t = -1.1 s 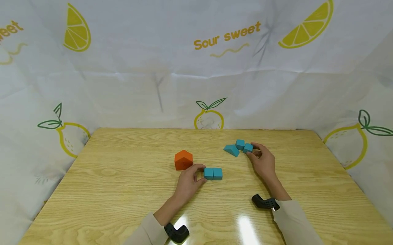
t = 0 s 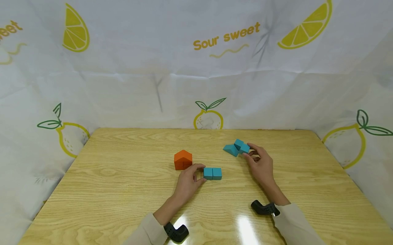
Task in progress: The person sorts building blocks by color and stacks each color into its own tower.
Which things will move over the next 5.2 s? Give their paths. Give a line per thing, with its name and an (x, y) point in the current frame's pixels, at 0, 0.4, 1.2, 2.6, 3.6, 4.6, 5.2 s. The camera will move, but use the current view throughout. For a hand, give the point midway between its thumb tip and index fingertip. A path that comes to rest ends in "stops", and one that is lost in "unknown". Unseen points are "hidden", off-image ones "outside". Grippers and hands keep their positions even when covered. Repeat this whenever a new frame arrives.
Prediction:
blue cube block: (244, 149) (243, 148) (228, 155) (213, 165) (209, 168) stops
right hand: (251, 149) (249, 149) (234, 155) (219, 165) (215, 169) stops

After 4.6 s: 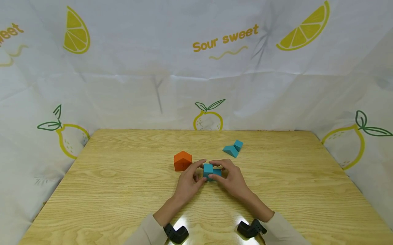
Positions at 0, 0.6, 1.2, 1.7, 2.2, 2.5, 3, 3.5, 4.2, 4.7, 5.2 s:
right hand: (214, 170) (214, 170) (215, 169) (227, 159) (238, 152) (240, 152) (243, 149) (245, 146) (245, 146) (245, 146) (248, 144)

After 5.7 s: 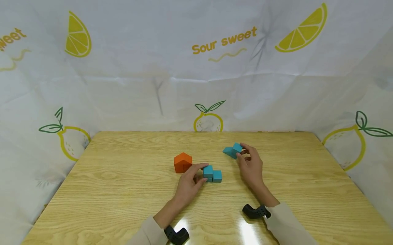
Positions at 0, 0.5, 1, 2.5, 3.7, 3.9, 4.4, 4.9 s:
blue cube block: (238, 148) (227, 163) (221, 169) (218, 171) stops
right hand: (244, 149) (234, 162) (229, 169) (225, 173) (225, 174) (225, 173) (229, 168) (236, 160)

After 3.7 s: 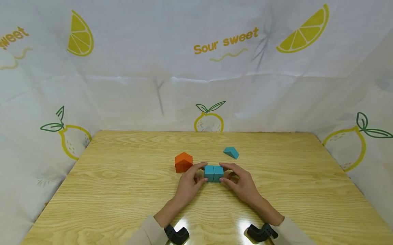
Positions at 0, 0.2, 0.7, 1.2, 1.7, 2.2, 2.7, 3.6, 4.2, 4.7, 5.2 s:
right hand: (226, 174) (225, 173) (230, 168) (236, 161) (240, 153) (241, 148) (239, 150) (237, 153) (237, 153) (238, 153) (239, 156)

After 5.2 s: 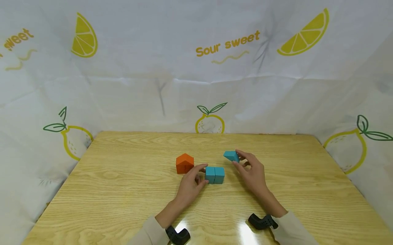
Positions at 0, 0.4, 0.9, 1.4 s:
blue triangular block: (232, 156) (225, 159) (217, 166) (215, 169)
right hand: (240, 157) (235, 161) (227, 167) (224, 170)

